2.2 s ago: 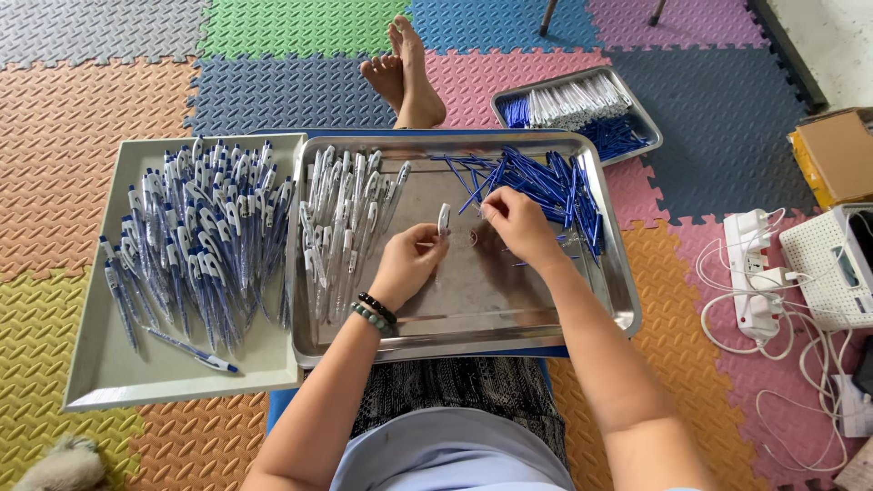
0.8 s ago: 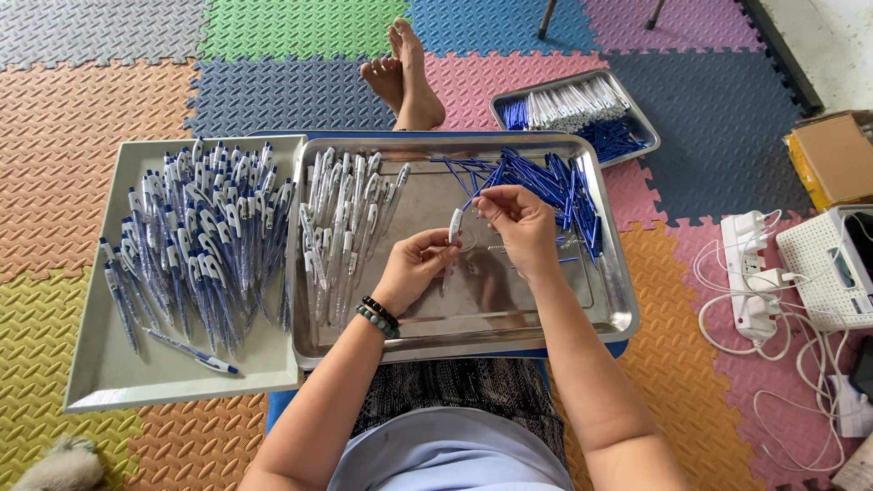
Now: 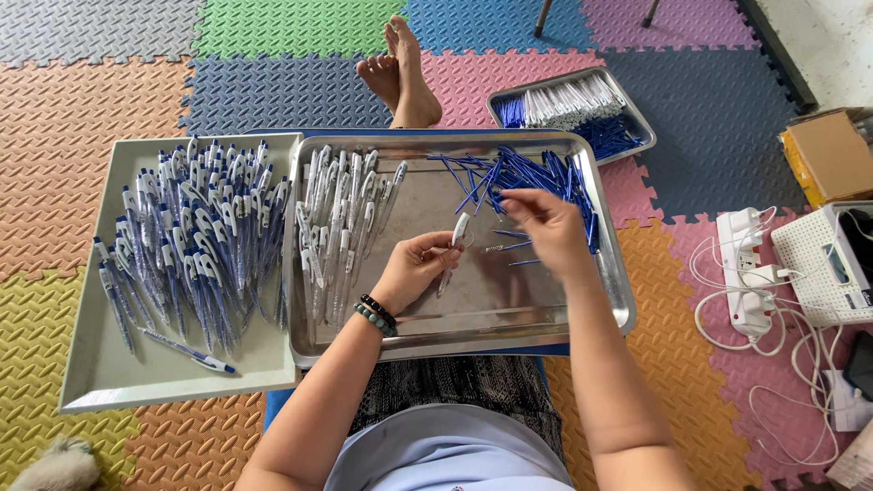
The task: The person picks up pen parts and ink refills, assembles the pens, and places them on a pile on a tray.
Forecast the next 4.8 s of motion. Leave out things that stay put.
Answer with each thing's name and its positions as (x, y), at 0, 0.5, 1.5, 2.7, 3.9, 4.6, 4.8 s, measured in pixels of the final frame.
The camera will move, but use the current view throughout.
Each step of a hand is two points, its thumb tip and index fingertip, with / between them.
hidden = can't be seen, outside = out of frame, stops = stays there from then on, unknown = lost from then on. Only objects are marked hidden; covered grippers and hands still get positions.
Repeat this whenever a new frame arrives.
blue ink refill: (513, 235) (527, 230) (514, 211) hidden hidden hidden hidden
right hand: (503, 204)/(500, 196) (552, 239)/(555, 233) (543, 183)/(550, 186) (578, 193)/(579, 189) (495, 214)/(499, 177) (486, 211)/(491, 190) (481, 212)/(482, 194)

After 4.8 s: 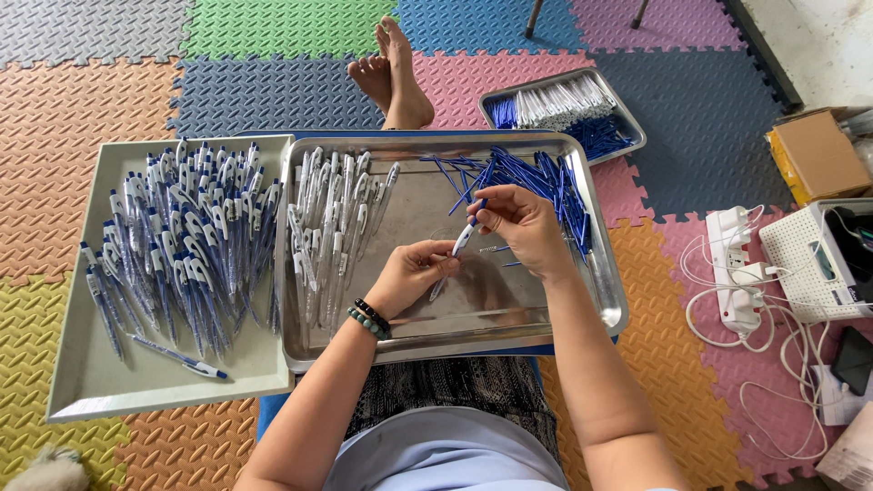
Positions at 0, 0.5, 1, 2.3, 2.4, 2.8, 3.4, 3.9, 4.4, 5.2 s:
left hand: (458, 265)/(460, 247) (457, 263)/(460, 245) (453, 262)/(455, 245) (212, 230)/(192, 217) (212, 235)/(190, 221) (312, 238)/(293, 230) (440, 246)/(441, 223) (449, 255)/(453, 232) stops
right hand: (474, 213)/(475, 194) (479, 210)/(472, 203) (470, 218)/(466, 220) (486, 251)/(488, 246) (487, 248)/(490, 243) (488, 243)/(491, 242) (470, 209)/(476, 201) (461, 209)/(464, 199) (469, 215)/(465, 209) (540, 243)/(545, 236)

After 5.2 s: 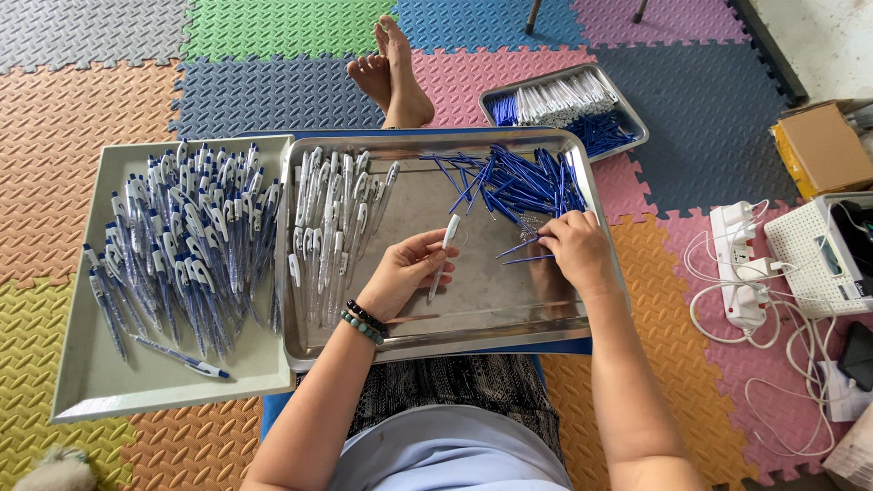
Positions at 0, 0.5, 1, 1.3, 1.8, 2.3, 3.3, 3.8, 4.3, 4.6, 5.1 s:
clear pen barrel with white clip: (443, 252) (447, 255) (447, 259) (451, 268) (449, 259) stops
blue ink refill: (520, 247) (501, 215) (503, 218) (495, 222) hidden hidden hidden hidden hidden hidden hidden
blue pen push button: hidden hidden hidden hidden hidden hidden (523, 223) (482, 209) (475, 210) (472, 213) hidden
left hand: (446, 255)/(450, 233) (449, 260)/(457, 241) (450, 262)/(457, 242) (457, 270)/(465, 252) (453, 262)/(462, 241) (443, 254)/(450, 233) (445, 255)/(452, 235) stops
right hand: (541, 241)/(546, 234) (535, 202)/(536, 211) (537, 203)/(539, 208) (509, 201)/(523, 180) (483, 214)/(482, 210) (553, 217)/(553, 213) (522, 221)/(527, 190) (485, 199)/(490, 184) (474, 212)/(478, 195) (471, 213)/(472, 197) (470, 217)/(465, 214)

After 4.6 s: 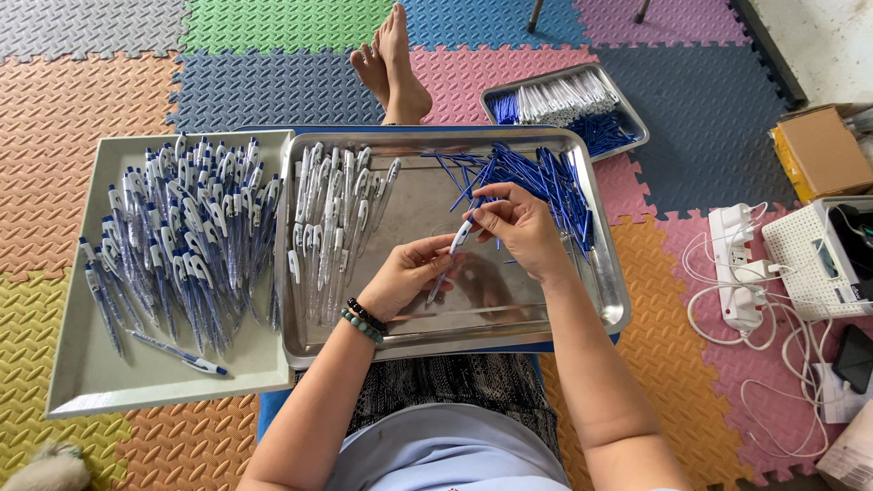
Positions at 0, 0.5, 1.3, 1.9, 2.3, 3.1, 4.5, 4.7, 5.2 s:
clear pen barrel with white clip: (450, 256) (448, 255) (427, 252) (167, 246) hidden hidden hidden hidden hidden
left hand: (452, 258)/(460, 235) (452, 258)/(460, 236) (432, 251)/(432, 228) (190, 249)/(158, 236) (309, 231)/(301, 220) (348, 243)/(336, 245) (454, 242)/(461, 234) stops
right hand: (473, 212)/(474, 196) (472, 215)/(468, 212) (497, 213)/(495, 205) (575, 233)/(572, 230) (552, 236)/(556, 233) (550, 227)/(545, 216) (481, 210)/(488, 206) (470, 215)/(479, 211) (475, 220)/(474, 214)

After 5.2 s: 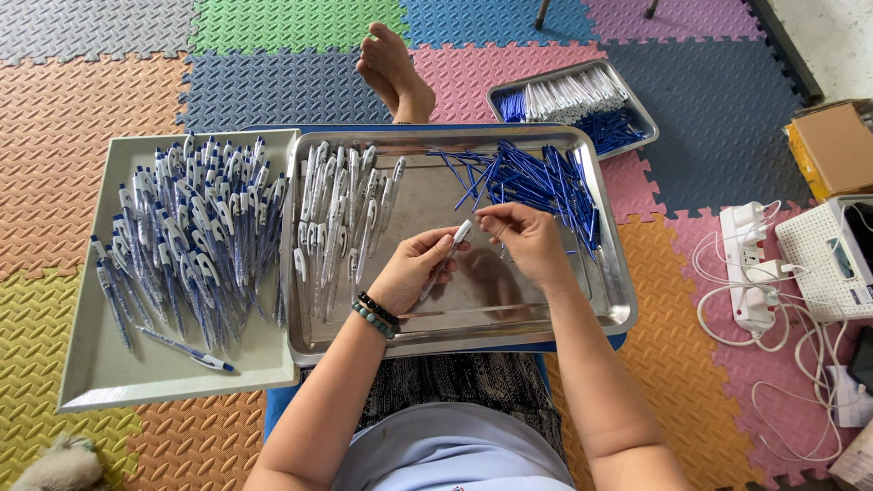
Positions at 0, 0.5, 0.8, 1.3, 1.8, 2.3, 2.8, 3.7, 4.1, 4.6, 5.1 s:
blue ink refill: hidden (540, 257) (543, 238) (536, 222) (506, 215) (504, 215) hidden hidden hidden hidden hidden
blue pen push button: hidden hidden hidden hidden hidden hidden hidden (528, 219) (494, 212) (485, 216) (476, 225)
right hand: (479, 218)/(479, 213) (564, 263)/(565, 253) (561, 251)/(565, 246) (573, 182)/(583, 182) (537, 177)/(547, 180) (529, 179)/(539, 181) (479, 228)/(482, 223) (524, 219)/(526, 208) (490, 215)/(504, 188) (480, 218)/(491, 203) (479, 219)/(481, 214)

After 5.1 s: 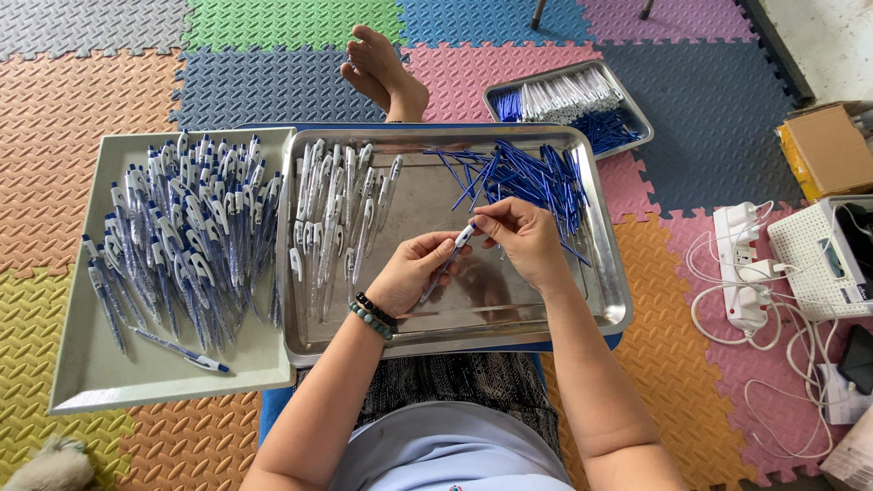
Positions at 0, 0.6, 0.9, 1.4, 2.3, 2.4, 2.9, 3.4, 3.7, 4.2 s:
clear pen barrel with white clip: hidden hidden hidden (376, 212) (376, 212) (376, 212) (383, 219) (453, 247) stops
left hand: (452, 245)/(464, 238) (451, 242)/(462, 236) (453, 243)/(464, 236) (453, 241)/(464, 234) (244, 207)/(228, 189) (310, 206)/(307, 200) (385, 235)/(382, 222) (458, 259)/(458, 244) stops
right hand: (477, 218)/(478, 213) (470, 220)/(471, 223) (470, 220)/(473, 223) (473, 219)/(473, 217) (502, 253)/(505, 249) (501, 253)/(506, 249) (496, 242)/(493, 235) (476, 206)/(483, 201) (471, 214)/(477, 207) (511, 217)/(503, 224)

